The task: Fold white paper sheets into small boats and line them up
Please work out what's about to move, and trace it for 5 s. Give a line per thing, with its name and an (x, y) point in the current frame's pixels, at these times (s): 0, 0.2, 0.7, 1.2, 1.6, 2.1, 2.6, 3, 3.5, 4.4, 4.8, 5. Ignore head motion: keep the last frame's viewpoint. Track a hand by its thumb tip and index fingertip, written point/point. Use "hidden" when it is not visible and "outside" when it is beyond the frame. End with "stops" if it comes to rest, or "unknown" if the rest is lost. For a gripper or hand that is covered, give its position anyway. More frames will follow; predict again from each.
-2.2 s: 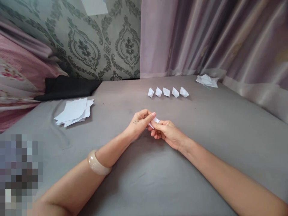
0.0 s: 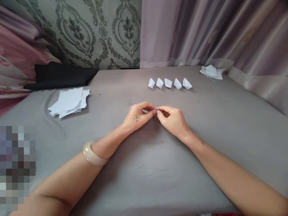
left hand: (155, 112)/(156, 111) (154, 112)/(157, 111) (153, 114)/(158, 113) (152, 116)/(154, 115) (151, 118)/(154, 117) (150, 114)/(153, 112) (148, 112)/(149, 111) (147, 116)/(151, 116) (146, 113)/(149, 115) (151, 108)/(149, 106) (151, 108)/(148, 105) (152, 104)/(150, 98)

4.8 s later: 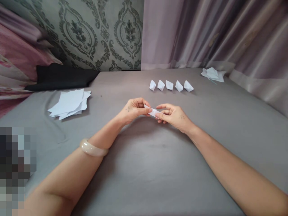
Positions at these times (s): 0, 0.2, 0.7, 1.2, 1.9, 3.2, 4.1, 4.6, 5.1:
small white folded paper boat: (153, 112) (153, 110) (152, 109) (150, 111) (148, 110) (154, 116) (156, 120) stops
left hand: (153, 110)/(150, 107) (154, 107)/(152, 101) (156, 108)/(153, 114) (150, 101)/(148, 108) (146, 96)/(144, 106) (151, 115)/(158, 116) (155, 114)/(154, 121) (156, 114)/(152, 123) (155, 116)/(155, 122)
right hand: (155, 114)/(155, 111) (156, 113)/(154, 116) (152, 114)/(151, 119) (150, 116)/(149, 119) (146, 114)/(145, 121) (158, 116)/(156, 121) (156, 113)/(154, 112) stops

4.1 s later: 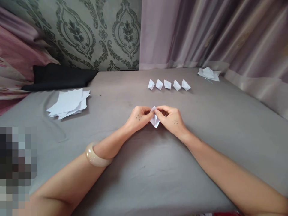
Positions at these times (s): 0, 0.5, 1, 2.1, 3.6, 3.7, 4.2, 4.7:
small white folded paper boat: (155, 118) (156, 118) (155, 118) (156, 119) (154, 106) (155, 107) (155, 113) (155, 116)
left hand: (154, 112)/(153, 119) (156, 112)/(152, 120) (154, 114)/(154, 120) (157, 112)/(153, 120) (146, 103)/(150, 100) (147, 105)/(151, 104) (150, 111)/(152, 114) (150, 116)/(152, 117)
right hand: (155, 111)/(153, 110) (157, 110)/(152, 111) (157, 111)/(153, 110) (158, 110)/(155, 112) (158, 110)/(155, 107) (161, 109)/(157, 108) (162, 112)/(158, 115) (160, 116)/(157, 116)

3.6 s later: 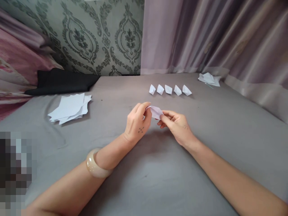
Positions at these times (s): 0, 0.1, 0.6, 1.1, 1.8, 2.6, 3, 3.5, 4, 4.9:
small white folded paper boat: (156, 112) (157, 113) (156, 119) (156, 122) (156, 122) (157, 117) (156, 121) (154, 122) (153, 116) (146, 94)
left hand: (147, 109)/(152, 105) (149, 111)/(153, 110) (152, 117)/(153, 120) (151, 122)/(153, 123) (151, 119)/(153, 119) (155, 118)/(154, 121) (152, 124)/(151, 124) (152, 125)/(151, 122) (151, 120)/(150, 118) (137, 103)/(139, 107)
right hand: (160, 116)/(156, 113) (162, 115)/(158, 114) (163, 117)/(159, 120) (162, 122)/(159, 122) (161, 122)/(158, 121) (158, 119)/(159, 126) (158, 125)/(163, 129) (157, 126)/(161, 130) (155, 128)/(153, 127) (147, 100)/(146, 102)

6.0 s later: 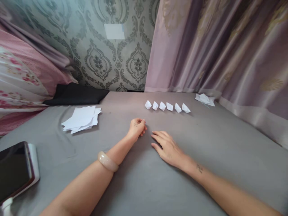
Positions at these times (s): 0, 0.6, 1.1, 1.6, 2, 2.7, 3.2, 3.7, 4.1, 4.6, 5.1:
white paper sheet: (82, 117) (82, 117) (82, 117) (85, 114) (84, 116) (79, 111) (120, 108) (146, 134) (153, 133) (154, 135) (155, 135)
left hand: (145, 121)/(146, 124) (134, 122)/(135, 124) (94, 118)/(85, 114) (93, 121)/(86, 120) (84, 120)/(84, 122) (73, 118)/(72, 114) (118, 120)/(118, 120) (153, 146)/(154, 144) (144, 142)/(149, 136) (139, 138)/(149, 136) (150, 137)/(148, 140)
right hand: (154, 141)/(150, 136) (155, 144)/(151, 138) (156, 143)/(150, 138) (156, 144)/(151, 139) (157, 144)/(151, 139) (157, 145)/(152, 140) (157, 144)/(152, 139) (159, 143)/(153, 134) (161, 144)/(153, 142) (167, 142)/(157, 136) (166, 138)/(162, 142)

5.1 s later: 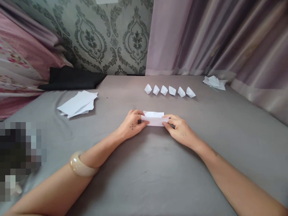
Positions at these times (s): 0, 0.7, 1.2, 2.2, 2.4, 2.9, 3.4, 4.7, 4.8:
left hand: (148, 122)/(146, 125) (146, 120)/(141, 121) (154, 129)/(153, 124) (142, 122)/(149, 120) (149, 124)/(155, 120) (154, 116)/(156, 121) (145, 123)/(152, 115) (152, 122)/(151, 126) (151, 121)/(150, 126)
right hand: (165, 123)/(161, 127) (165, 121)/(167, 125) (157, 129)/(153, 117) (165, 121)/(164, 117) (167, 119)/(165, 119) (163, 117)/(161, 122) (165, 120)/(164, 114) (163, 119)/(167, 128) (163, 119)/(167, 127)

